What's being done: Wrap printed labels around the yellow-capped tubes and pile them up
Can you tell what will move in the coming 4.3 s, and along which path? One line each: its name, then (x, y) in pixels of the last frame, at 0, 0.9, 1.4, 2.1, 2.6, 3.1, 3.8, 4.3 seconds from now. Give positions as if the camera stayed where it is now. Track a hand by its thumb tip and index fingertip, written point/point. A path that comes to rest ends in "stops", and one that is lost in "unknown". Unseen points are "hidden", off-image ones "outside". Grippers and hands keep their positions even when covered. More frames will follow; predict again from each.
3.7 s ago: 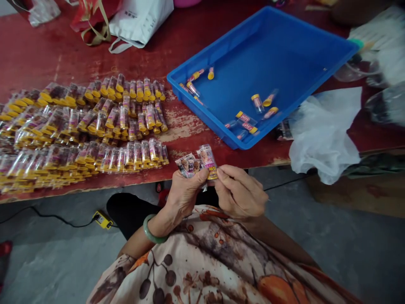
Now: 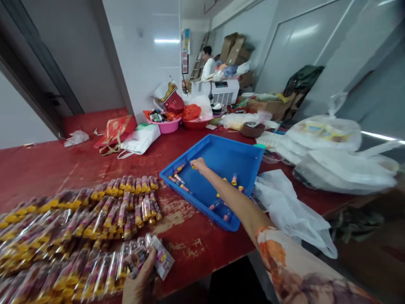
stack of printed label sleeves: (146, 258) (193, 248) (198, 244) (204, 237) (201, 231) (191, 236) (215, 245) (216, 254)
yellow-capped tube: (194, 166) (215, 237) (228, 233) (238, 232) (238, 245) (221, 251) (230, 247) (228, 250)
left hand: (158, 250)/(150, 248) (211, 245)/(201, 261) unknown
right hand: (188, 159)/(191, 160) (224, 251)/(224, 240) (244, 248)/(241, 234) (248, 235)/(240, 230) (244, 251)/(243, 238) (226, 257)/(222, 254) (257, 269)/(252, 256) (253, 270)/(251, 265)

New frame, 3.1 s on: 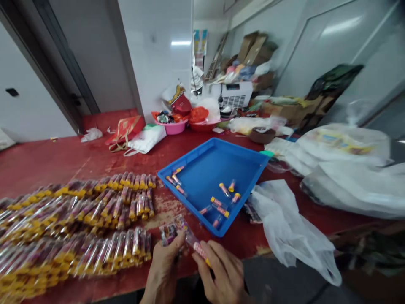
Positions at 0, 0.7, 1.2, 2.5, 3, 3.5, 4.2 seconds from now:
stack of printed label sleeves: (171, 231) (189, 242) (189, 250) (188, 258) (188, 262) (172, 256) (104, 272)
yellow-capped tube: (199, 250) (209, 249) (206, 251) (204, 251) (203, 253) (186, 247) (136, 213)
left hand: (185, 229)/(183, 240) (211, 253)/(206, 253) (210, 263)/(205, 266) (207, 266)/(205, 282) (206, 271)/(206, 289) (195, 266)/(191, 273) (112, 267)/(123, 257)
right hand: (200, 255)/(196, 252) (223, 270)/(220, 257) (221, 271)/(217, 265) (219, 273)/(216, 274) (218, 272)/(214, 276) (208, 268)/(206, 255) (131, 210)/(135, 205)

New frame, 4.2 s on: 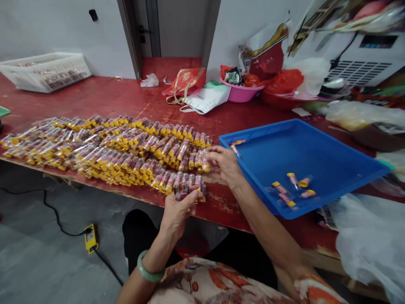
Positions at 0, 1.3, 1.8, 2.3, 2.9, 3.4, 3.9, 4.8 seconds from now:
stack of printed label sleeves: (187, 192) hidden hidden (252, 197) (236, 197) (232, 200) (232, 202) (243, 211)
yellow-capped tube: (280, 187) (284, 170) (268, 210) (275, 208) (269, 225) (256, 227) (245, 217) (249, 215)
right hand: (205, 155)/(204, 153) (289, 172)/(292, 171) (279, 220)/(275, 205) (292, 221)/(283, 204) (287, 224)/(285, 216) (260, 230)/(277, 226) (266, 236)/(266, 222) (275, 232)/(276, 231)

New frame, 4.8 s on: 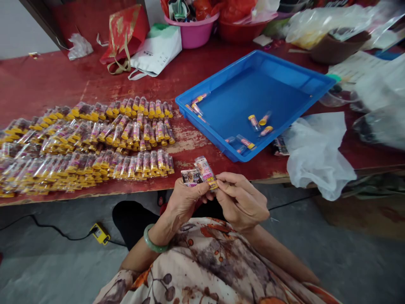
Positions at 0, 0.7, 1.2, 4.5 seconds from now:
stack of printed label sleeves: (190, 177) (166, 182) (134, 199) (132, 205)
yellow-capped tube: (207, 174) (179, 177) (150, 106) hidden
left hand: (211, 183)/(208, 191) (183, 184)/(181, 184) (134, 186)/(147, 189) (137, 201)/(143, 192)
right hand: (219, 186)/(215, 187) (172, 173)/(175, 159) (141, 100)/(144, 100) unknown

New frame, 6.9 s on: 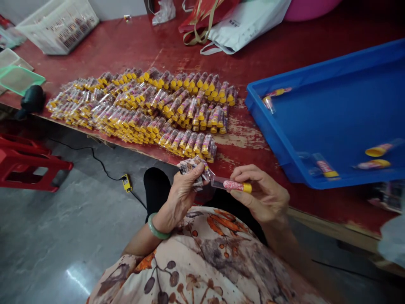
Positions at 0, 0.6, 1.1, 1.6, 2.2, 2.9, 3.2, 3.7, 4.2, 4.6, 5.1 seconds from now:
stack of printed label sleeves: (194, 170) (190, 169) (189, 168) (188, 168) (199, 174) (202, 178) (202, 179) (203, 180) (204, 182) (201, 175) (191, 159)
yellow-capped tube: (232, 185) (221, 185) (220, 183) (218, 186) (215, 178) (219, 181) (220, 180) (221, 182) (220, 181) (215, 175) (221, 143)
left hand: (205, 163)/(201, 165) (203, 164)/(200, 163) (203, 166)/(199, 163) (204, 167)/(200, 163) (217, 182)/(213, 175) (224, 188)/(218, 181) (220, 183)/(218, 180) (225, 190)/(220, 181) (226, 190)/(221, 183) (220, 182)/(217, 179) (205, 157)/(206, 156)
right hand: (234, 189)/(237, 182) (219, 195)/(219, 192) (220, 193)/(225, 186) (217, 192)/(218, 192) (226, 192)/(229, 180) (233, 194)/(228, 193) (234, 194)/(229, 191) (234, 198)/(227, 197) (233, 198)/(226, 195) (230, 190)/(226, 182) (216, 131)/(219, 126)

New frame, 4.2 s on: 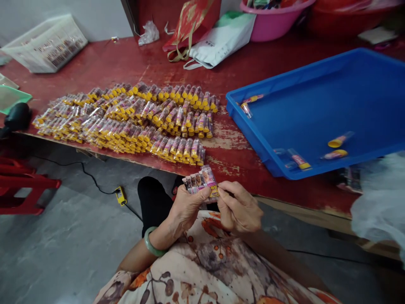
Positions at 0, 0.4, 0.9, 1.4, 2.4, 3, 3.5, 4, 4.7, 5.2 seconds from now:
stack of printed label sleeves: (194, 182) (192, 176) (181, 162) (176, 169) (204, 168) (195, 169) (181, 171) (180, 173) (178, 174) (178, 176)
yellow-capped tube: (211, 182) (206, 177) (208, 146) (203, 109) (214, 126) stops
yellow-capped tube: (340, 140) (340, 140) (340, 140) (340, 140) (347, 133) (221, 172) (213, 172) (212, 185) (215, 181) (210, 182)
left hand: (213, 188)/(210, 182) (208, 181)/(207, 179) (193, 160)/(195, 159) (183, 167)/(188, 163) (215, 165)/(210, 165) (208, 168)/(205, 168) (189, 168)/(188, 169) (185, 167)/(182, 167) (187, 169)/(186, 173) (188, 171)/(187, 174)
right hand: (222, 194)/(214, 192) (218, 188)/(214, 180) (201, 136)/(203, 131) (199, 103)/(200, 110) (347, 115)/(349, 125) (213, 177)/(217, 172) (213, 171)/(213, 164) (211, 180)/(212, 179) (213, 176)/(213, 176) (211, 183)/(211, 179)

